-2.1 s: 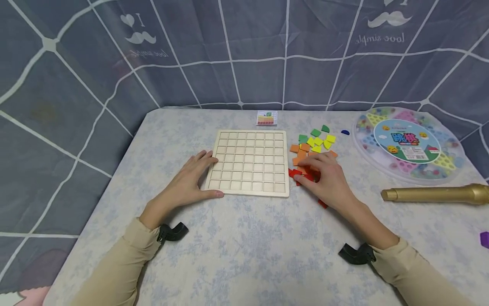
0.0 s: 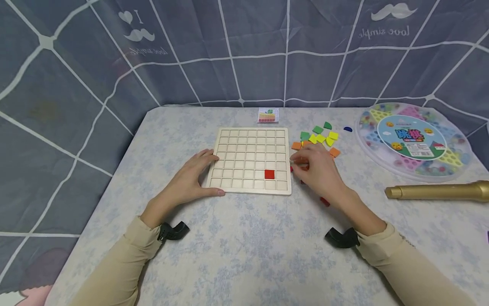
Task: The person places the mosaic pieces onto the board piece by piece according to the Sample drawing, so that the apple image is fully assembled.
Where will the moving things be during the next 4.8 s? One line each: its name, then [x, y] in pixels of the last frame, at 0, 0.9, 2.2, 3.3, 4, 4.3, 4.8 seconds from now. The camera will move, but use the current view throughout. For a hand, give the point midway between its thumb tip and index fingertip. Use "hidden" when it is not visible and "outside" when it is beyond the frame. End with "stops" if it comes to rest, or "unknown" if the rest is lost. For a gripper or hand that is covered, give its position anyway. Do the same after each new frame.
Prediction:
red square tile: [292, 169] [291, 170] [293, 170] [267, 174] stops
right hand: [290, 164] [288, 169] [290, 167] [265, 175] [259, 174] [277, 162] [311, 158]

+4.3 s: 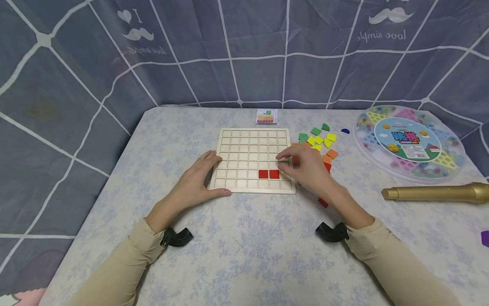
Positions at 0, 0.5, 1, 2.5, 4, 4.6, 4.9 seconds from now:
orange square tile: [316, 161] [315, 160] [315, 159] [273, 165] stops
orange square tile: [305, 146] [305, 146] [305, 146] hidden [304, 148] [299, 148] [284, 156]
right hand: [276, 163] [310, 159] [311, 161] [269, 165] [301, 148] [295, 147] [280, 156]

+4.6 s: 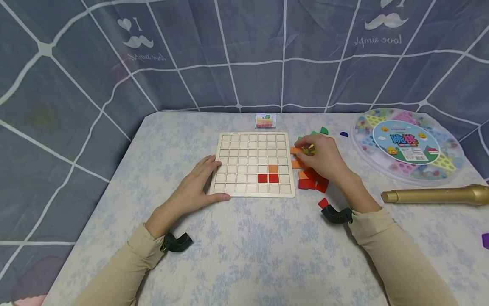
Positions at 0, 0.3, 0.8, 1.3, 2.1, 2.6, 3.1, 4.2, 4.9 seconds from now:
orange square tile: [298, 151] [283, 160] [276, 161] stops
orange square tile: hidden hidden hidden hidden [295, 151] [296, 154] [284, 157] [263, 169] [263, 169]
right hand: [294, 151] [279, 160] [273, 162] [271, 161] [292, 152] [293, 153] [280, 159] [263, 172] [295, 149]

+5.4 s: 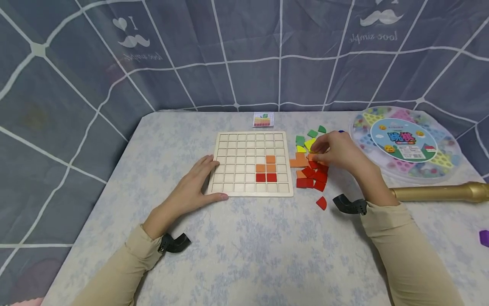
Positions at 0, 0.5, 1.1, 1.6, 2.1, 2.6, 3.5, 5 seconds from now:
orange square tile: [313, 157] [312, 156] [309, 155] [281, 155] [262, 159] stops
orange square tile: [303, 162] [303, 162] [303, 162] hidden hidden hidden [302, 161] [261, 162]
right hand: [308, 155] [311, 157] [307, 154] [278, 154] [258, 155] [258, 157] [300, 156] [259, 158]

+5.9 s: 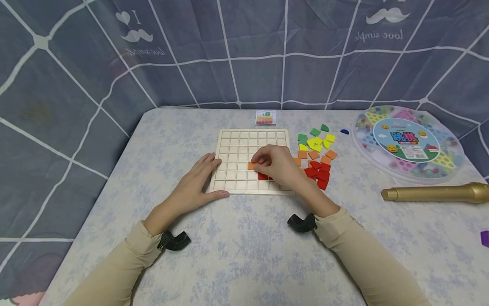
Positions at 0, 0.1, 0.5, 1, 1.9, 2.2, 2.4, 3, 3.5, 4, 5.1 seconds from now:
orange square tile: [297, 162] [297, 162] [297, 162] [297, 162] [297, 157] [282, 154] [272, 156] [256, 158] stops
right hand: [250, 166] [249, 167] [261, 157] [290, 152] [294, 158] [279, 156] [269, 159] [254, 159] [250, 160] [249, 162] [297, 143]

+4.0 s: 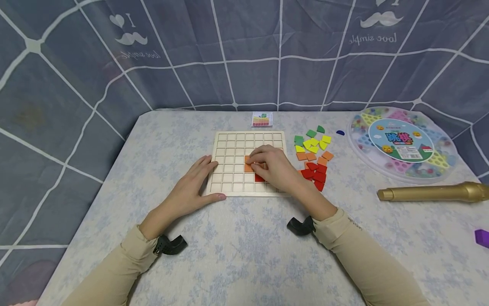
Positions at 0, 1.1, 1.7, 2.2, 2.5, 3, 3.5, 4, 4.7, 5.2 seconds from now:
orange square tile: [310, 156] hidden [311, 158] [310, 154] [304, 151] [272, 158] [259, 162] [247, 167] [239, 169] [239, 170]
right hand: [246, 164] [294, 145] [309, 157] [308, 155] [301, 153] [270, 161] [255, 164] [246, 168] [239, 172] [240, 171]

